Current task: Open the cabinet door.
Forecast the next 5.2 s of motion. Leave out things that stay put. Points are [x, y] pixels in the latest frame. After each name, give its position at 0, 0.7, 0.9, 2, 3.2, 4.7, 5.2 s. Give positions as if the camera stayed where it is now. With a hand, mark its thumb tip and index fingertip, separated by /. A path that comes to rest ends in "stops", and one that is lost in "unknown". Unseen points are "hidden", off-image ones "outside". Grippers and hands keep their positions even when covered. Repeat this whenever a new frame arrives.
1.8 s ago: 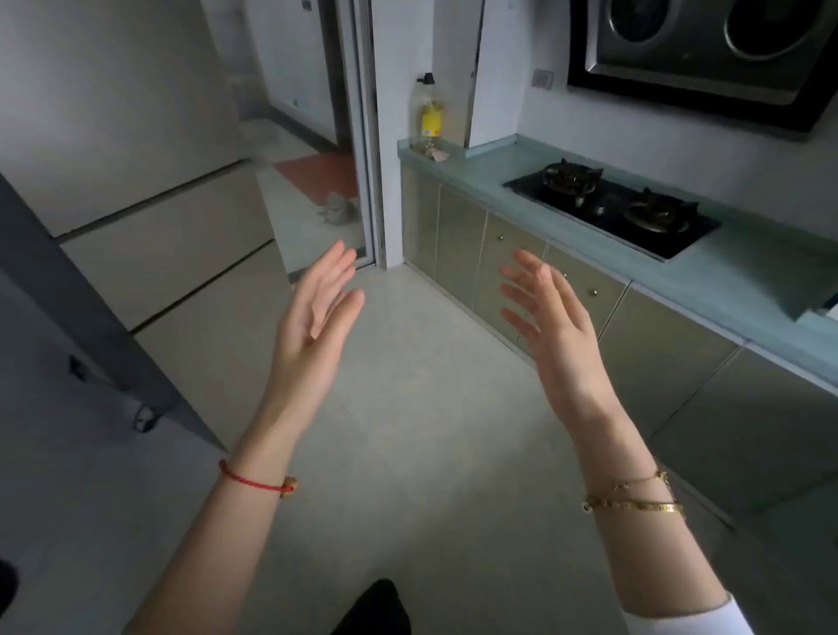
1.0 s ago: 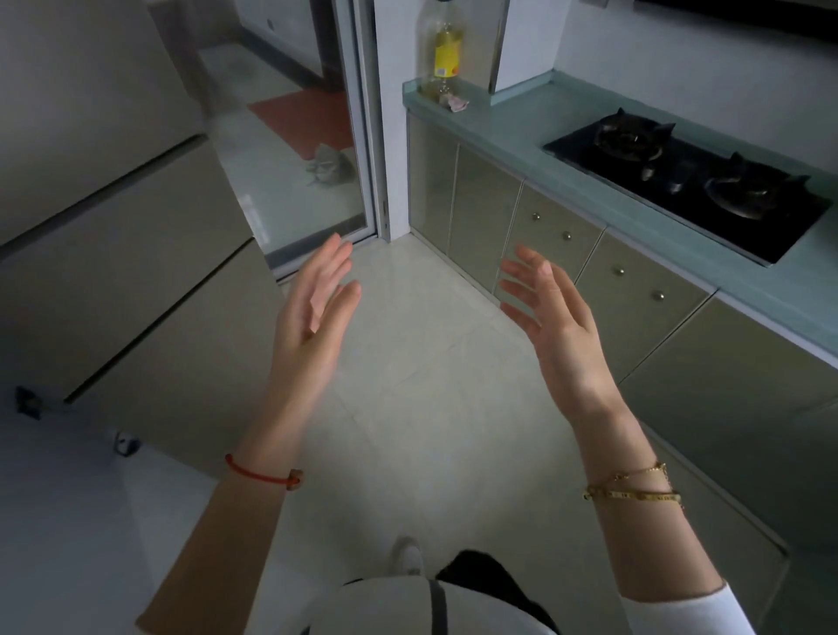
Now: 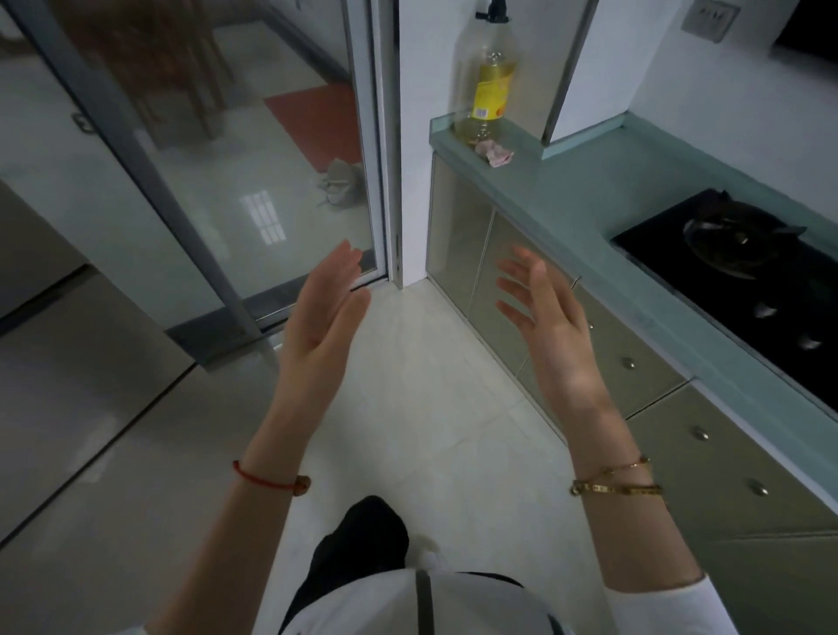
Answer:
olive cabinet door with textured inner panel: [458, 236] [458, 236] [458, 236] [458, 236] [438, 239] [390, 207] [385, 214]
left hand: [364, 295]/[352, 248] [366, 98]/[370, 79] [392, 90]/[399, 73] [475, 199]/[476, 196] [436, 210]/[447, 201] [354, 197]/[348, 184] [364, 202]/[358, 192]
right hand: [536, 265]/[512, 248] [470, 122]/[466, 119] [490, 113]/[485, 110] [483, 208]/[485, 202] [450, 210]/[446, 197] [348, 177]/[347, 169] [377, 180]/[380, 164]

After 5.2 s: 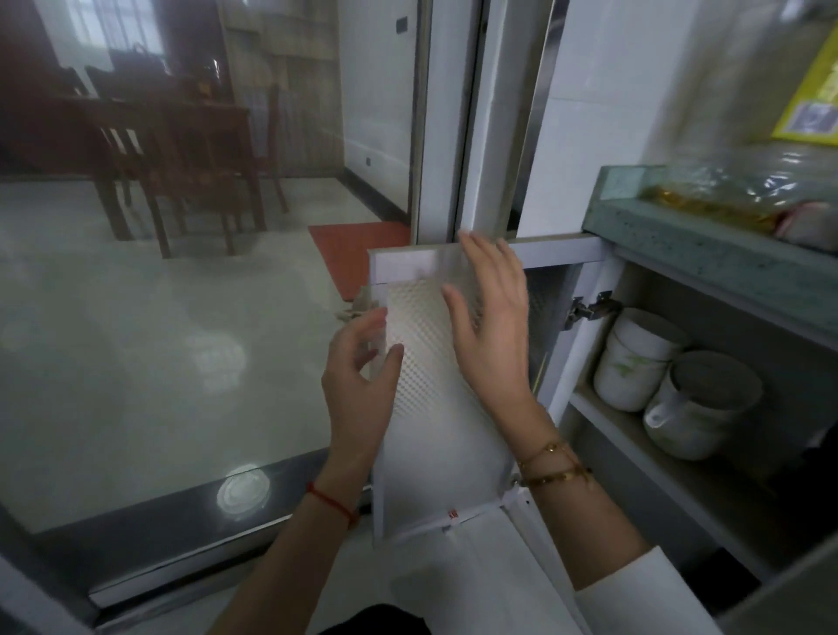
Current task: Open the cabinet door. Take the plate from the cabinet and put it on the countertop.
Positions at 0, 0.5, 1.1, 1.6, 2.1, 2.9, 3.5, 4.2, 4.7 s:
olive cabinet door with textured inner panel: [461, 390] [380, 448] stops
left hand: [398, 346]/[385, 313] [766, 496]/[768, 448] outside outside outside unknown
right hand: [452, 282]/[468, 237] outside outside outside unknown

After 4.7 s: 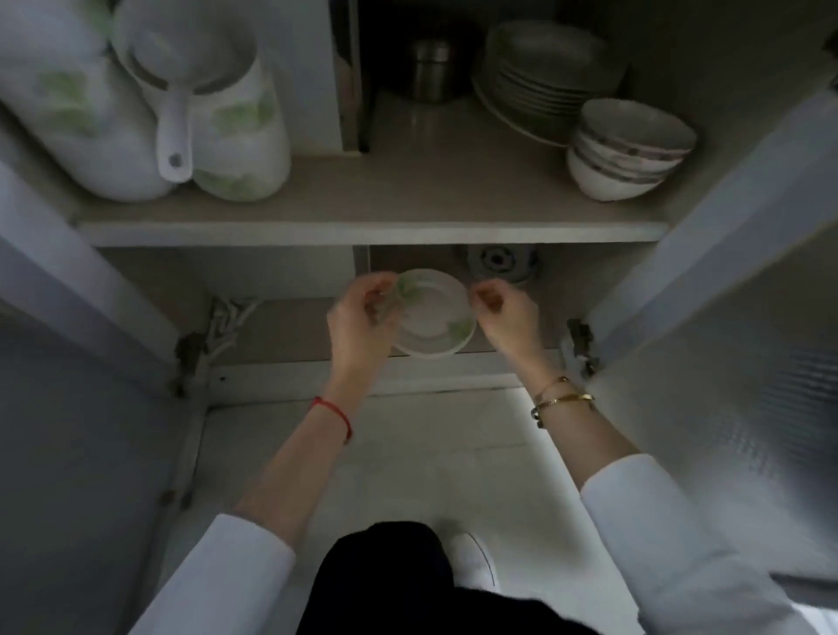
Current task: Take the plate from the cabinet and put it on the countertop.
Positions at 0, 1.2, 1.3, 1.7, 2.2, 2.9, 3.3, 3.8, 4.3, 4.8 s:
white plate with green leaf pattern: [429, 313] [429, 314] [431, 316] [450, 340] outside hidden hidden hidden hidden hidden
left hand: [402, 299]/[396, 279] [381, 325]/[386, 307] [382, 327]/[383, 308] [383, 352]/[382, 323] [478, 161]/[481, 33] unknown
right hand: [469, 294]/[466, 294] [474, 320]/[481, 307] [476, 322]/[482, 309] [510, 349]/[517, 323] outside unknown

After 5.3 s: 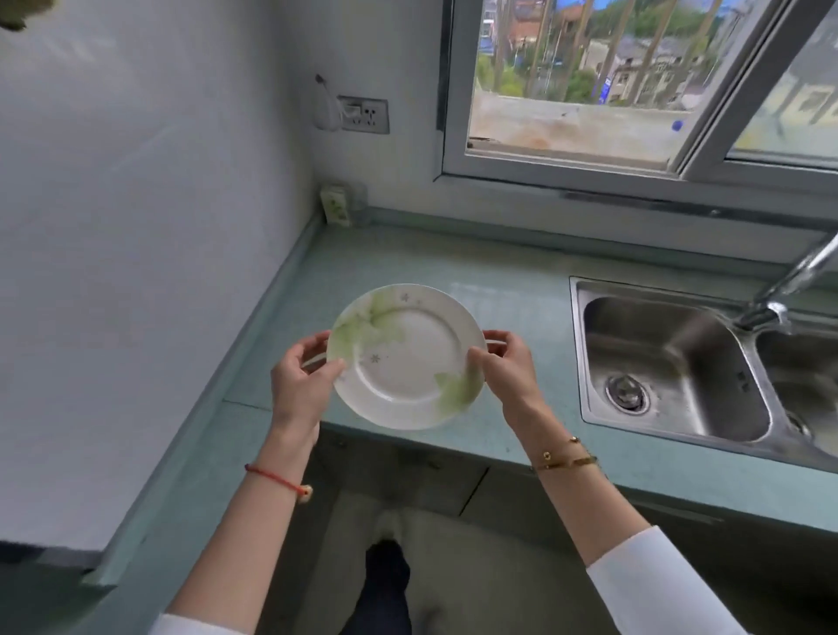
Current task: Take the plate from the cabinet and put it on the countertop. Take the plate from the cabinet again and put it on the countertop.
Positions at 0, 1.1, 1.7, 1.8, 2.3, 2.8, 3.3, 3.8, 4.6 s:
white plate with green leaf pattern: [406, 356] [385, 255] [385, 259] [385, 258] [387, 259] [387, 259] [387, 259] hidden hidden
left hand: [344, 360]/[333, 335] [354, 259]/[350, 244] [353, 262]/[350, 249] [353, 259]/[347, 248] [355, 235]/[349, 225] [342, 316]/[325, 299] outside unknown
right hand: [472, 354]/[477, 334] [422, 260]/[426, 253] [419, 263]/[423, 257] [419, 260]/[427, 255] [412, 229]/[415, 228] [395, 286]/[389, 276] outside/[276, 629] unknown

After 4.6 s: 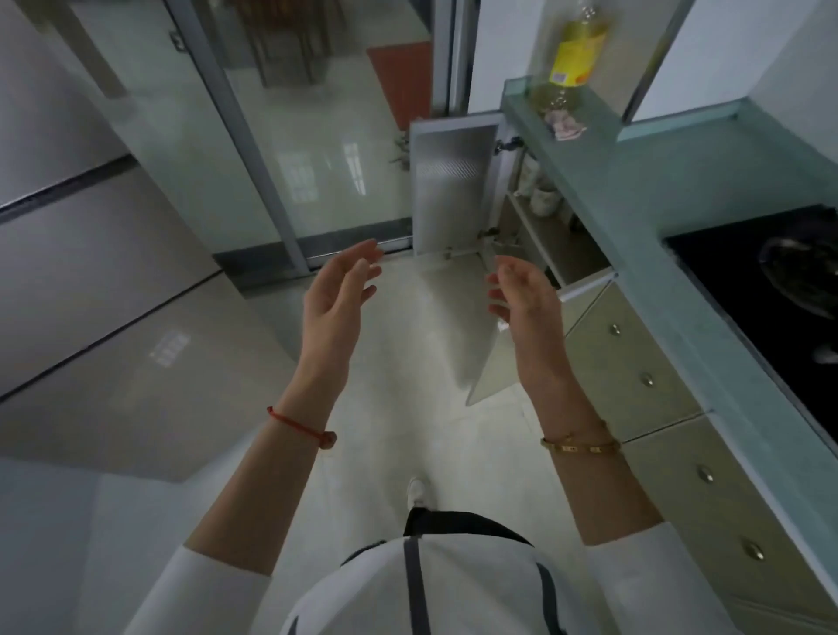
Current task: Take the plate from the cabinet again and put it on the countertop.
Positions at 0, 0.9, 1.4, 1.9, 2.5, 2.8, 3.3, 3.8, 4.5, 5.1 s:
white plate with green leaf pattern: hidden [540, 291] [540, 291] [540, 291] [540, 291] [542, 300] [542, 300] [534, 295] [503, 242] [537, 169]
left hand: [362, 266]/[376, 248] [429, 87]/[439, 83] [496, 124]/[507, 121] [513, 202]/[519, 202] [524, 277]/[529, 276] [531, 289]/[536, 285] [528, 288]/[533, 285] [519, 281]/[525, 281] [487, 230]/[503, 222] [526, 148]/[553, 146]
right hand: [502, 270]/[493, 262] [499, 143]/[500, 143] [532, 171]/[534, 173] [536, 238]/[537, 239] [541, 307]/[546, 311] [550, 317]/[553, 320] [551, 320]/[559, 324] [544, 315]/[549, 315] [515, 269]/[525, 265] [539, 209]/[552, 204]

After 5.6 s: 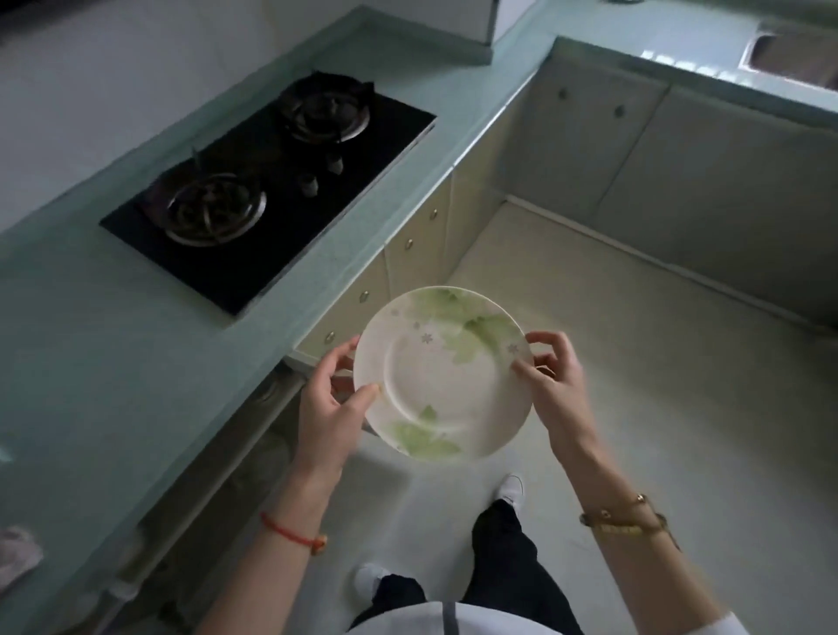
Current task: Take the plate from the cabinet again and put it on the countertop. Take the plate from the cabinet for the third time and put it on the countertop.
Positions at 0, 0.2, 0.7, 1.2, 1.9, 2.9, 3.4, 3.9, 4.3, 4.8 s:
white plate with green leaf pattern: [444, 374] [546, 313] [672, 181] [683, 47] outside outside outside stops
left hand: [378, 387]/[363, 339] [480, 318]/[473, 272] [615, 178]/[616, 141] [630, 45]/[639, 12] outside outside outside [662, 1]/outside outside outside
right hand: [513, 363]/[518, 342] [613, 311]/[621, 290] [729, 188]/[741, 167] [739, 46]/[742, 40] outside outside outside [717, 4]/[718, 5] outside outside

